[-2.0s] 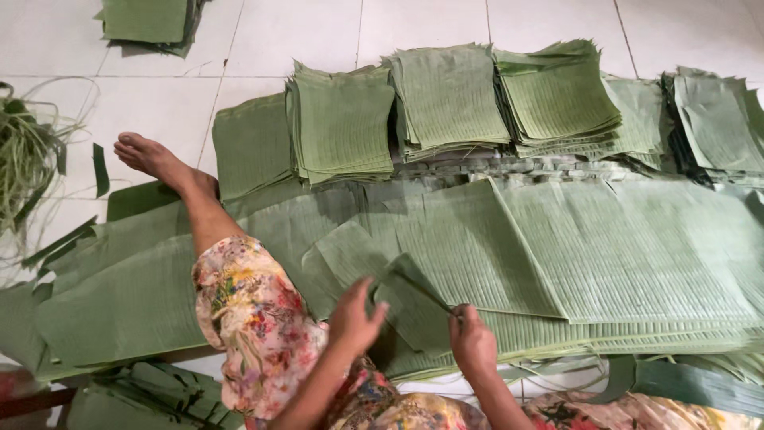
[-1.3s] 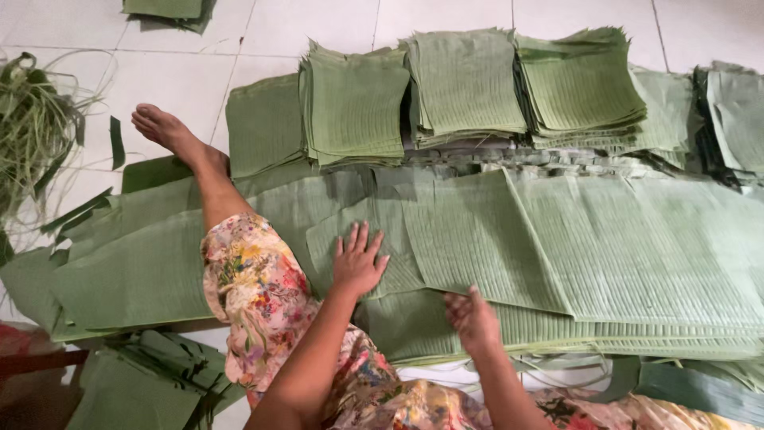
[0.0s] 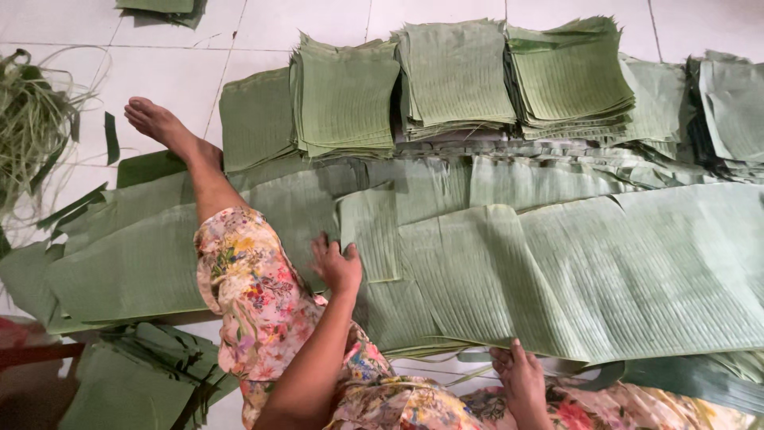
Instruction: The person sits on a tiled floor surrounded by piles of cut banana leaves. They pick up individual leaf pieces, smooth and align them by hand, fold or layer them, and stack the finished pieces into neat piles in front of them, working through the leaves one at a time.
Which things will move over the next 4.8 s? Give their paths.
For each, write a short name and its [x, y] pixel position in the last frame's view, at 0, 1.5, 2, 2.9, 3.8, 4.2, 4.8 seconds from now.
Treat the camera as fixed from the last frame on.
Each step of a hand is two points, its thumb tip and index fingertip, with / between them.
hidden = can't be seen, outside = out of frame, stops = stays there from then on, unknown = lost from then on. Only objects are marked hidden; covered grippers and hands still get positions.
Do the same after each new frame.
long banana leaf: [579, 277] [598, 239] [617, 269] [576, 230] [663, 270] [537, 225] [574, 233]
small banana leaf piece: [370, 235] [389, 230] hidden hidden hidden hidden hidden
left hand: [350, 242]/[337, 240] [447, 264]/[460, 245] [452, 264]/[452, 238] [458, 268]/[470, 248] [468, 257]/[466, 229] [456, 245]/[459, 227] [466, 265]/[468, 239]
right hand: [521, 348]/[508, 353] [514, 291]/[508, 298] [535, 337]/[534, 333] [497, 300]/[485, 309] [605, 357]/[600, 358] [465, 311]/[460, 317] [549, 313]/[546, 311]

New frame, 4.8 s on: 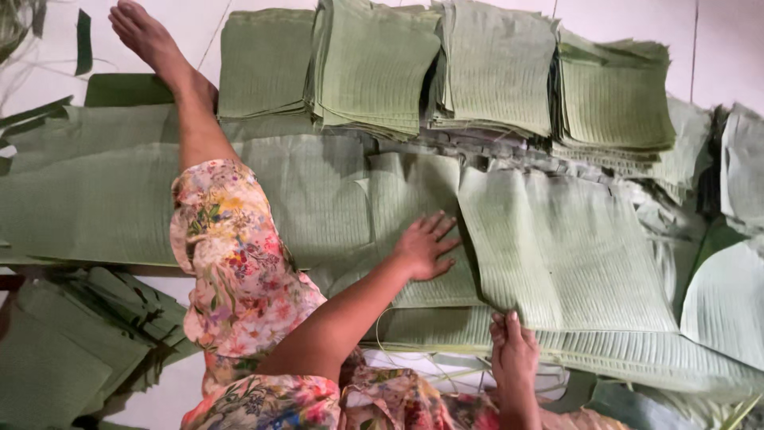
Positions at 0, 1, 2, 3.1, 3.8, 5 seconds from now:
long banana leaf: [561, 253] [488, 229] [569, 305] [603, 245] [563, 274] [535, 240]
left hand: [452, 264]/[459, 238] [443, 261]/[456, 244] [441, 245]/[451, 215] [447, 259]/[456, 236] [431, 213]/[430, 189] [446, 266]/[455, 243]
right hand: [521, 325]/[518, 322] [446, 306]/[436, 311] [552, 426]/[557, 407] [512, 299]/[508, 298] [470, 372]/[470, 352] [508, 306]/[501, 304]

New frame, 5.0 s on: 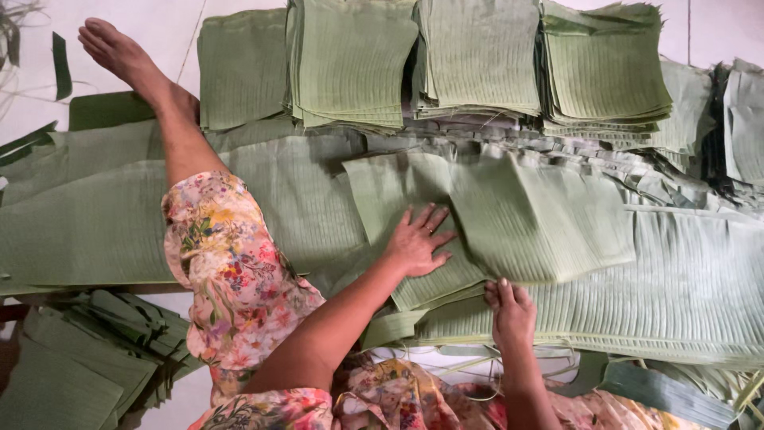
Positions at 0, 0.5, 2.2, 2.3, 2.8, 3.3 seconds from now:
long banana leaf: [537, 221] [559, 287] [524, 277] [449, 259] [440, 255] [443, 261]
left hand: [449, 257]/[455, 233] [443, 239]/[451, 215] [430, 214]/[432, 200] [402, 188]/[406, 178] [442, 249]/[453, 229] [443, 248]/[451, 222]
right hand: [515, 290]/[508, 289] [538, 364]/[529, 364] [504, 366]/[496, 353] [458, 327]/[457, 336] [452, 276]/[447, 285] [463, 340]/[461, 349]

